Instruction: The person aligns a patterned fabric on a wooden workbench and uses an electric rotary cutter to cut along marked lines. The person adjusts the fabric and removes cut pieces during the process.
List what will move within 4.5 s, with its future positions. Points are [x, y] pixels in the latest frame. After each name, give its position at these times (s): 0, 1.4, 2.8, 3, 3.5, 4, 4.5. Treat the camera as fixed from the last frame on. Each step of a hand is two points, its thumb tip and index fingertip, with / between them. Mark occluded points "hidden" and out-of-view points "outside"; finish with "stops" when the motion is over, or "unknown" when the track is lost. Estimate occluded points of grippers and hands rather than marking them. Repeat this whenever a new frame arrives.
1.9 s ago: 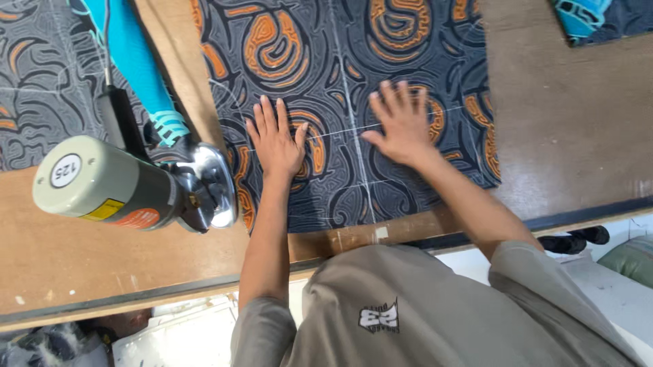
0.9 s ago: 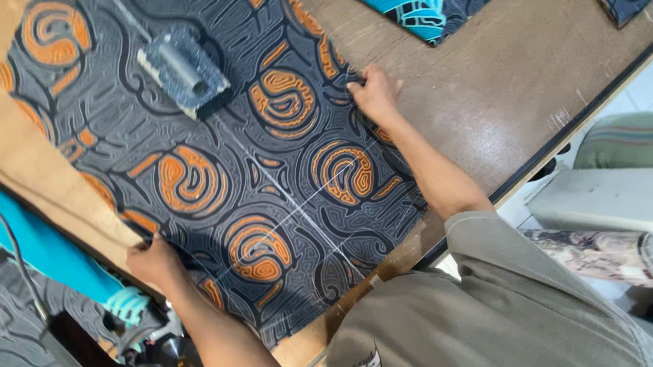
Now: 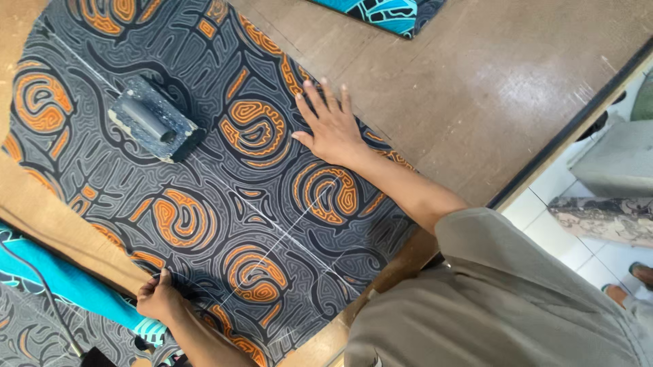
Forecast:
grey and orange patterned fabric panel: [209, 168] [191, 218] stops
electric rotary fabric cutter: [102, 359] [102, 359] outside outside outside outside outside
grey power cord: [41, 285] [41, 285] [138, 241] [159, 247] [102, 240] [67, 288] outside
left hand: [163, 268]/[156, 279] outside [180, 299]/[197, 272] [191, 291]/[207, 270] outside [72, 348]/[65, 350] outside
right hand: [296, 140]/[301, 97] [174, 299]/[132, 296] outside outside outside outside [198, 351]/[208, 339]

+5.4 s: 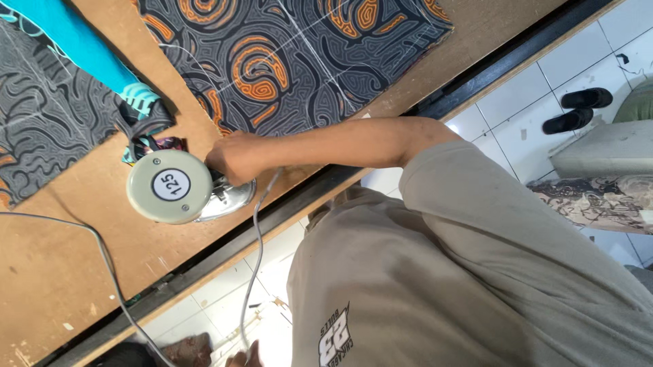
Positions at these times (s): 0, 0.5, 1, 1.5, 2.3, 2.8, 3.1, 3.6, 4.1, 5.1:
electric rotary fabric cutter: [184, 187] [253, 178] [536, 5] outside outside outside outside outside outside outside
grey power cord: [250, 285] [209, 337] [262, 314] [291, 266] [555, 6] outside outside outside outside outside
left hand: [256, 321]/[250, 330] [285, 319]/[283, 317] [291, 289]/[291, 281] [329, 243]/[327, 241] [425, 33]/outside outside outside [304, 13]/[302, 10] [393, 74]/[372, 76] [387, 73]/[379, 67]
right hand: [231, 179]/[212, 174] [306, 188]/[291, 167] [481, 80]/[494, 61] [525, 34]/[540, 4] [517, 6]/outside outside outside outside outside outside

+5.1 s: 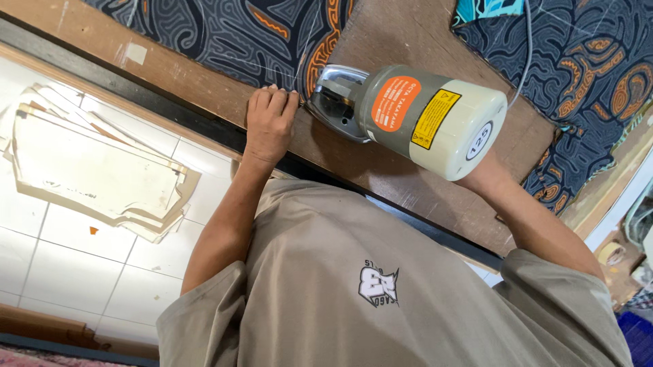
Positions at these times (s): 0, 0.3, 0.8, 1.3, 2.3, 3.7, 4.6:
electric rotary fabric cutter: [413, 112] [411, 110] [405, 104] [403, 100] [371, 81] [304, 51] [217, 22]
left hand: [291, 104]/[295, 91] [297, 108]/[298, 94] [300, 108]/[303, 95] [307, 114]/[309, 99] [315, 126]/[317, 109] [325, 128]/[329, 112] [148, 108]/[148, 98]
right hand: [423, 158]/[415, 133] [416, 152]/[407, 128] [410, 143]/[398, 116] [409, 137]/[394, 114] [383, 129]/[367, 110] [346, 107]/[324, 90] [269, 86]/[246, 62]

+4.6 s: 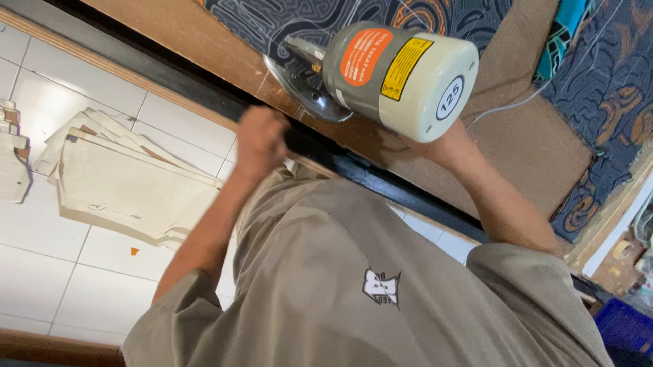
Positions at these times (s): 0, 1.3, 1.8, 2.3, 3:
electric rotary fabric cutter: [383, 73] [367, 77] [354, 61] [348, 59] [325, 21]
left hand: [278, 131]/[285, 124] [259, 30]/[255, 18] [259, 30]/[253, 16] [228, 2]/outside [231, 2]/outside
right hand: [399, 122]/[387, 102] [364, 123]/[358, 104] [347, 111]/[343, 90] [345, 109]/[341, 86] [334, 85]/[323, 55]

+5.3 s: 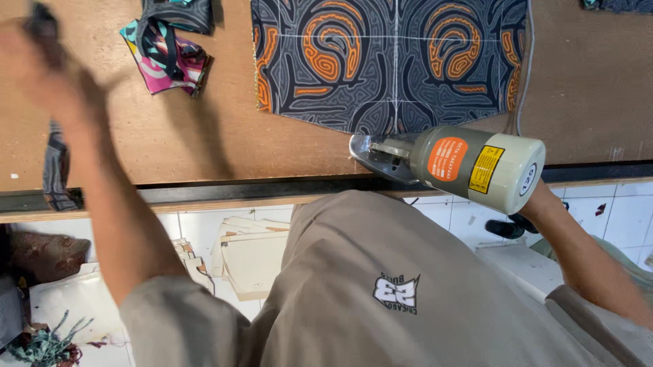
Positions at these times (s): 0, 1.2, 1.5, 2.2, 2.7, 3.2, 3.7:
electric rotary fabric cutter: [459, 163] [433, 167] [427, 161] [445, 181] [451, 196] [432, 183] [427, 150]
grey power cord: [529, 66] [529, 66] [529, 66] [505, 39] [465, 65] outside [622, 226]
bunch of pink and teal fabric scraps: [166, 56] [70, 86] [158, 13] stops
grey patterned fabric offcut strip: [56, 163] [111, 79] [118, 43] hidden hidden hidden hidden
left hand: [78, 33]/[61, 30] [93, 97]/[19, 87] [189, 14]/outside [445, 67]/[461, 68] [431, 59]/[436, 57] outside [579, 196]/[590, 205]
right hand: [480, 181]/[477, 159] [449, 190]/[447, 160] [460, 181]/[458, 155] [468, 196]/[472, 186] [468, 208]/[476, 198] [450, 198]/[458, 195] [441, 184]/[450, 171]

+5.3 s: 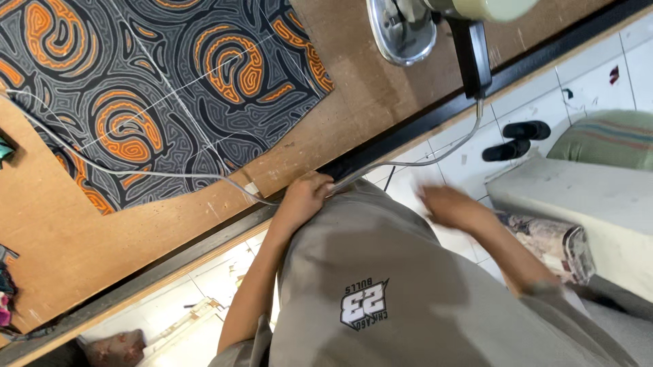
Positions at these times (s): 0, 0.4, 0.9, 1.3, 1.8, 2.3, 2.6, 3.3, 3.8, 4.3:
electric rotary fabric cutter: [444, 20] [430, 28] [428, 59] [399, 132] [382, 136] [375, 127] [377, 127] [366, 110] [370, 110] [364, 94]
grey power cord: [306, 197] [188, 178] stops
left hand: [330, 185]/[331, 179] [294, 132]/[290, 118] [288, 111]/[287, 105] [284, 96]/[281, 89] [279, 97]/[287, 82] [284, 100]/[292, 81] [286, 99]/[293, 81] [287, 99]/[293, 81] [274, 82]/[273, 63] [273, 80]/[273, 59]
right hand: [429, 204]/[430, 189] [440, 88]/[452, 73] [397, 99]/[405, 86] [395, 177]/[388, 159] [380, 176]/[367, 157] [371, 175]/[359, 155] [366, 175]/[359, 155] [355, 153]/[341, 133] [358, 158]/[348, 139] [348, 148]/[337, 127]

